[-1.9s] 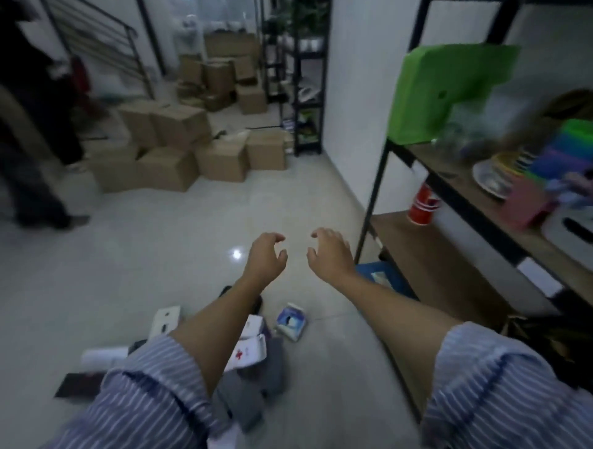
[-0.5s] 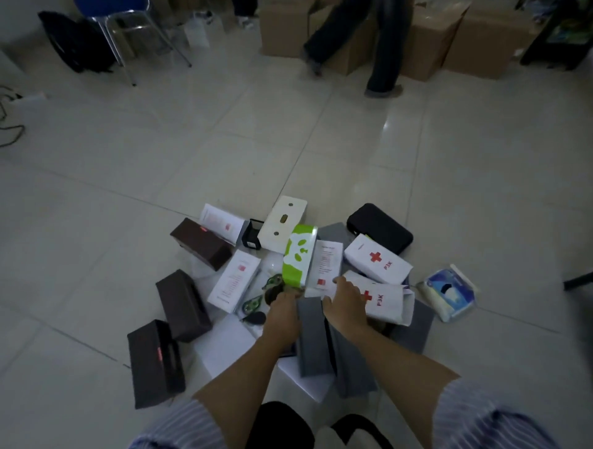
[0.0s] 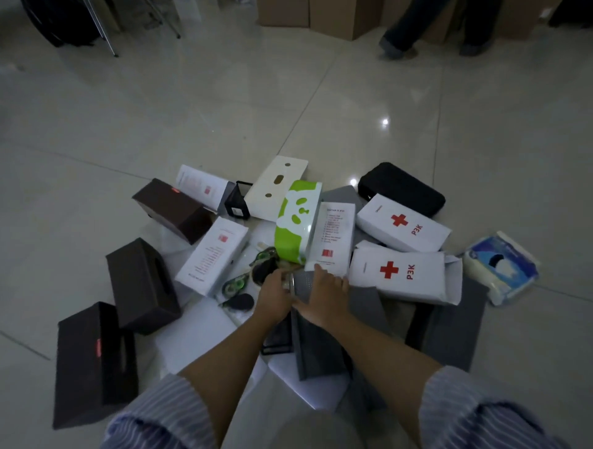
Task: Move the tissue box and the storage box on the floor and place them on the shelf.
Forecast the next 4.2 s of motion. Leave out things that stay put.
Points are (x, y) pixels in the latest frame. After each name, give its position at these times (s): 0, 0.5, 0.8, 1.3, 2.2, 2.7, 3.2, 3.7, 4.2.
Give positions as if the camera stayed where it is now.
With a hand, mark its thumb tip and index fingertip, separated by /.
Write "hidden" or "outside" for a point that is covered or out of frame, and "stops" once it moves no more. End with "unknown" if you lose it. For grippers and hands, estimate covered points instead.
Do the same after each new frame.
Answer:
gray tissue box: (317, 329) (315, 312) (315, 272) (302, 265) (329, 247) (500, 212) outside hidden hidden
gray tissue box: (371, 319) (371, 319) (371, 319) (371, 319) (440, 297) outside hidden hidden hidden
left hand: (290, 294)/(292, 280) (278, 325)/(280, 318) (286, 302)/(298, 310) (287, 305)/(295, 293) (320, 288)/(331, 285) (528, 231)/(530, 229) unknown
right hand: (286, 295)/(319, 262) (287, 325)/(324, 289) (304, 282)/(344, 253) (338, 274)/(335, 278) (442, 284)/(476, 264) outside unknown

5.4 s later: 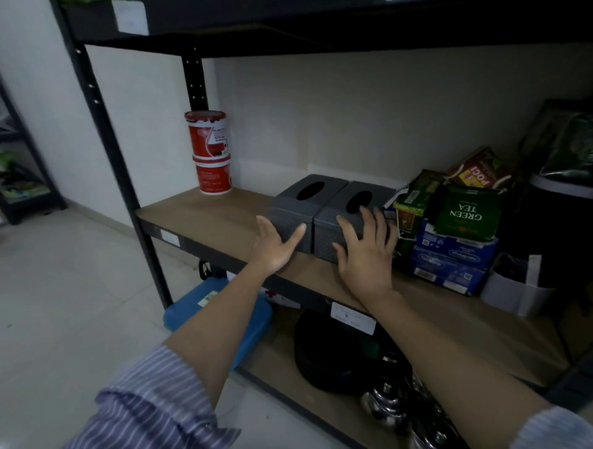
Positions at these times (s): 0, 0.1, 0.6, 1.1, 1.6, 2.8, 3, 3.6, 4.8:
gray tissue box: (304, 208) (295, 222) stops
gray tissue box: (352, 218) (352, 219) (339, 245) stops
left hand: (307, 220)/(259, 212) (312, 245)/(270, 222) (223, 317)/(220, 295) outside outside outside outside unknown
right hand: (339, 244)/(345, 219) (334, 247)/(343, 220) (257, 324)/(259, 291) outside/(87, 442) outside outside outside unknown

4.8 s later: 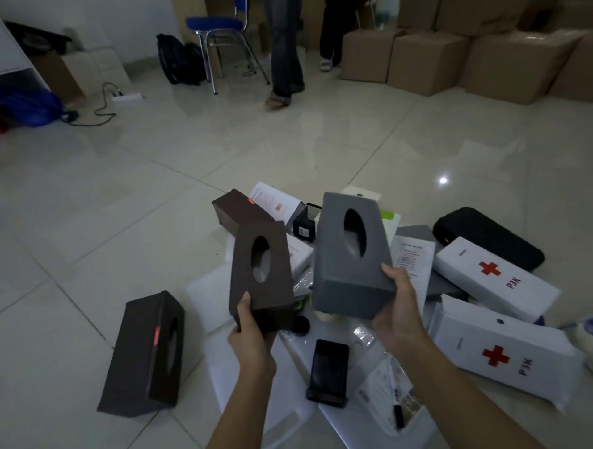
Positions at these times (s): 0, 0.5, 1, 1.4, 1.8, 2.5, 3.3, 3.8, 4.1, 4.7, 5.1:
gray tissue box: (352, 255) outside hidden hidden hidden hidden hidden hidden hidden hidden hidden
brown tissue box: (261, 275) (486, 227) outside hidden hidden hidden hidden hidden hidden hidden hidden
left hand: (251, 296)/(255, 303) (491, 231)/(464, 234) outside unknown
right hand: (377, 268)/(367, 265) outside unknown

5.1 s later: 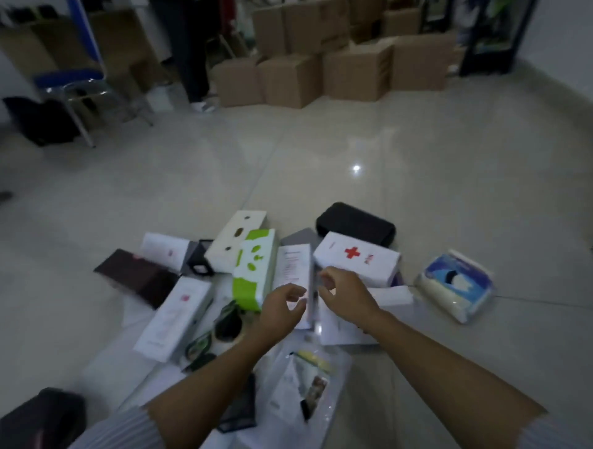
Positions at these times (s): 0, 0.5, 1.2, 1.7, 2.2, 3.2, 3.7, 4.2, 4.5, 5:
black mesh holder: (238, 405) (232, 388) (237, 358) (232, 336) (312, 268) hidden hidden hidden hidden hidden
left hand: (305, 300)/(304, 296) (251, 372)/(229, 363) (238, 338)/(242, 351) (218, 327)/(250, 336) (292, 270)/(310, 268) unknown
right hand: (319, 287)/(319, 279) (263, 364)/(258, 368) (231, 391)/(259, 336) (229, 368)/(255, 308) (294, 279)/(331, 249) unknown

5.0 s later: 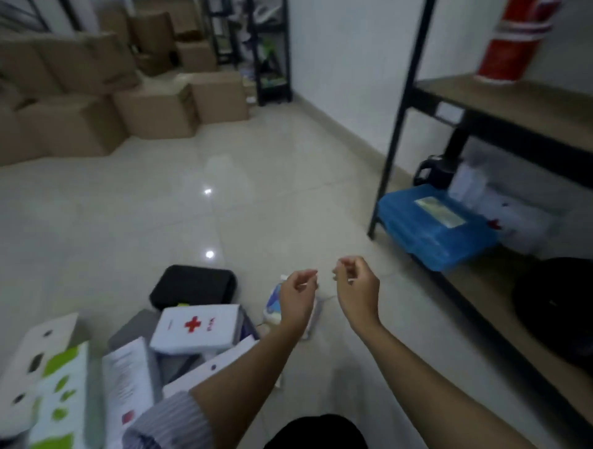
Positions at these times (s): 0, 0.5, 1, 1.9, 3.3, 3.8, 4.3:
white P3K first aid box: (213, 370) (213, 370) (235, 387) (205, 375) (217, 328) (331, 226) (499, 116)
white P3K first aid box: (130, 389) (130, 389) (130, 389) (130, 394) (155, 331) (253, 226) (339, 121)
left hand: (315, 281)/(318, 275) (204, 363)/(200, 353) (231, 404)/(210, 372) (149, 396)/(134, 412) (135, 374)/(161, 349) (224, 263)/(257, 248) (287, 136)/(336, 144)
right hand: (339, 263)/(337, 266) (238, 348)/(232, 354) (240, 395)/(236, 416) (216, 370)/(219, 369) (236, 320)/(233, 321) (350, 232)/(351, 231) (494, 139)/(488, 142)

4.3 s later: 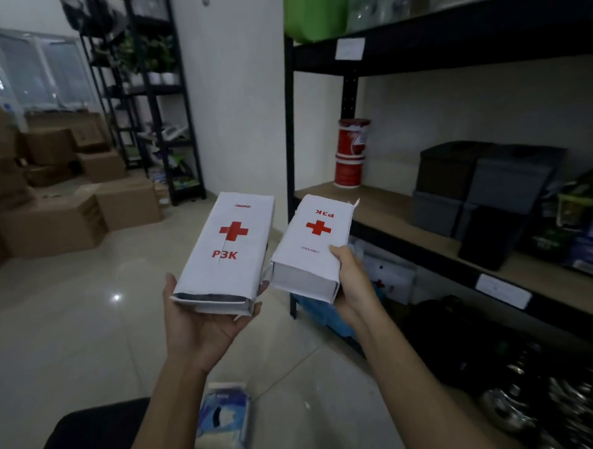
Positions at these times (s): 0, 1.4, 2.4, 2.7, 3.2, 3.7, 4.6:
white P3K first aid box: (315, 245) (391, 191) (388, 208) stops
white P3K first aid box: (227, 250) (324, 210) (378, 186) (395, 182) (397, 185) stops
left hand: (185, 273)/(227, 267) (300, 205)/(319, 207) (361, 177)/(354, 181) (381, 176)/(376, 185) (385, 168)/(379, 182) (381, 199)/(377, 198) (205, 345)/(207, 340)
right hand: (327, 249)/(328, 248) (359, 205)/(358, 189) (380, 225)/(387, 216) (389, 215)/(402, 186) (398, 213)/(410, 180) (397, 211)/(403, 192) (245, 340)/(253, 324)

